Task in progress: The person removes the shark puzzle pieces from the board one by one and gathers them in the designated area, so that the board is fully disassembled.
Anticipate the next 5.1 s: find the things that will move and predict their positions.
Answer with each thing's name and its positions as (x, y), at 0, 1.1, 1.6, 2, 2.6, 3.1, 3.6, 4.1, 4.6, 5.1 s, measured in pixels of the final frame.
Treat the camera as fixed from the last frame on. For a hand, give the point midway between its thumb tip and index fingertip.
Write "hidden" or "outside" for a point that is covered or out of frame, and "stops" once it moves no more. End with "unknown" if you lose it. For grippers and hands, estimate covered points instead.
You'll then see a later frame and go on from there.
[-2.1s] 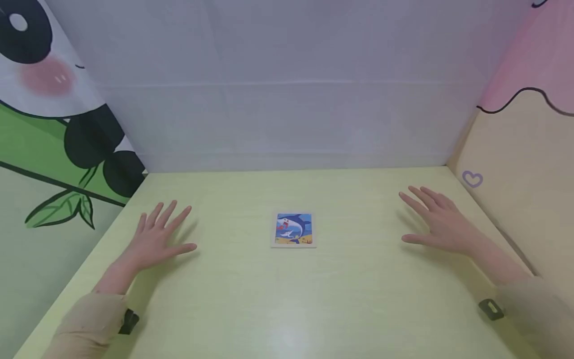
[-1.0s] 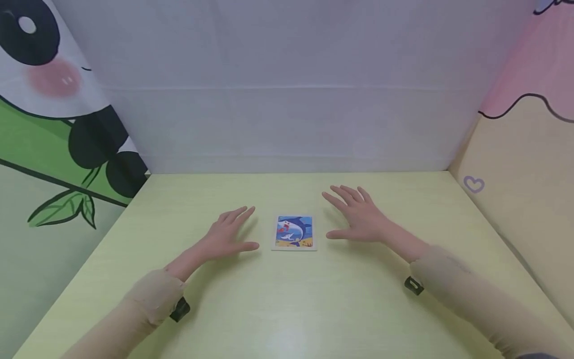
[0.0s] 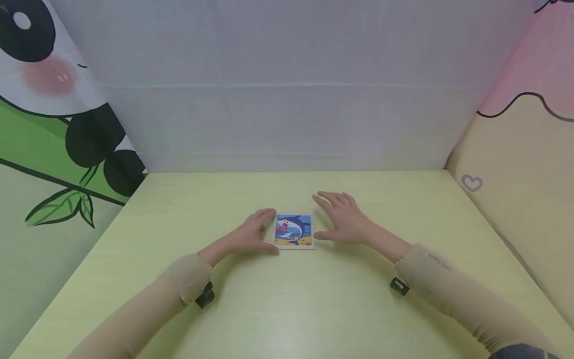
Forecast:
right hand: (306, 215) (298, 219) stops

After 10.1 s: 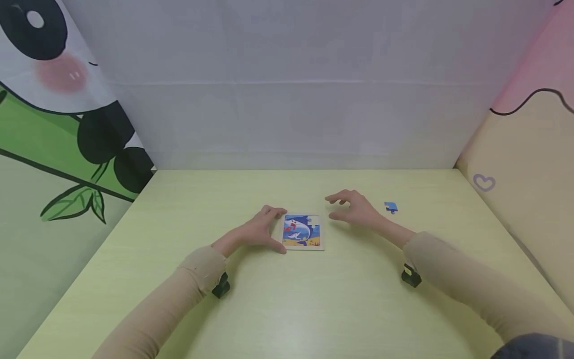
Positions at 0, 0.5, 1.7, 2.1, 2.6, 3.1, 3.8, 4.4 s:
dark blue edge puzzle piece: (302, 219) (302, 219) (302, 218) (302, 218) (302, 216) (313, 214) (340, 206) (361, 197)
right hand: (320, 207) (301, 221) (294, 220) (293, 220) (295, 218) (305, 214) (334, 206) (355, 199)

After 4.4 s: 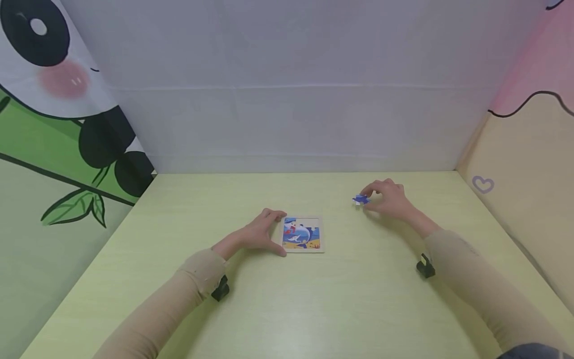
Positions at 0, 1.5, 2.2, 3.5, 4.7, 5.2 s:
dark blue edge puzzle piece: (361, 199) (368, 207) (368, 207) hidden (369, 208) (369, 208)
right hand: (354, 201) (362, 208) (362, 208) (332, 200) (289, 227) (288, 228)

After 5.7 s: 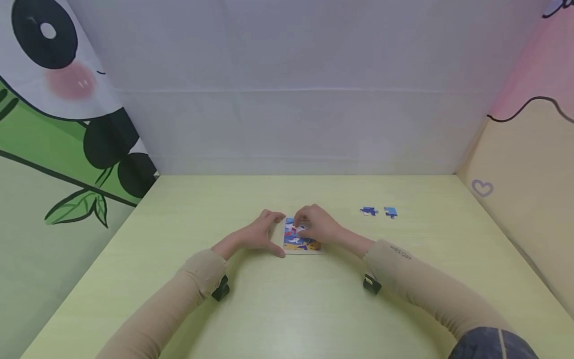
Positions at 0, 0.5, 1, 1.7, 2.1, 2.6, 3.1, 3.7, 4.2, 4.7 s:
blue and white corner puzzle piece: (291, 222) (292, 223) (292, 223) (304, 219) (317, 215) (329, 211) (343, 211) stops
right hand: (288, 229) (284, 224) (284, 223) (296, 218) (308, 214) (321, 210) (334, 210) stops

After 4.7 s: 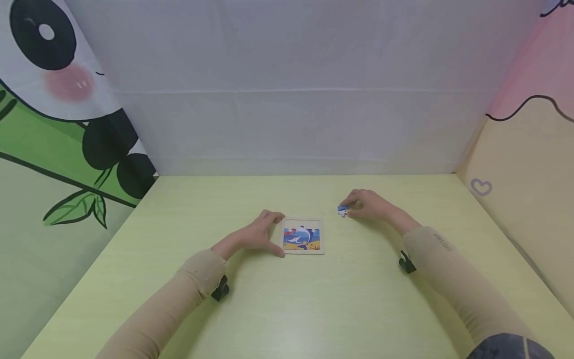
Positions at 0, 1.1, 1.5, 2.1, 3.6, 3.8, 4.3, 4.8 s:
blue puzzle piece with white stripe: (314, 234) (314, 234) (314, 234) (314, 234) (313, 235) (315, 234) (330, 233) (351, 234)
right hand: (335, 211) (336, 208) (326, 207) (305, 227) (304, 234) (306, 233) (320, 233) (342, 234)

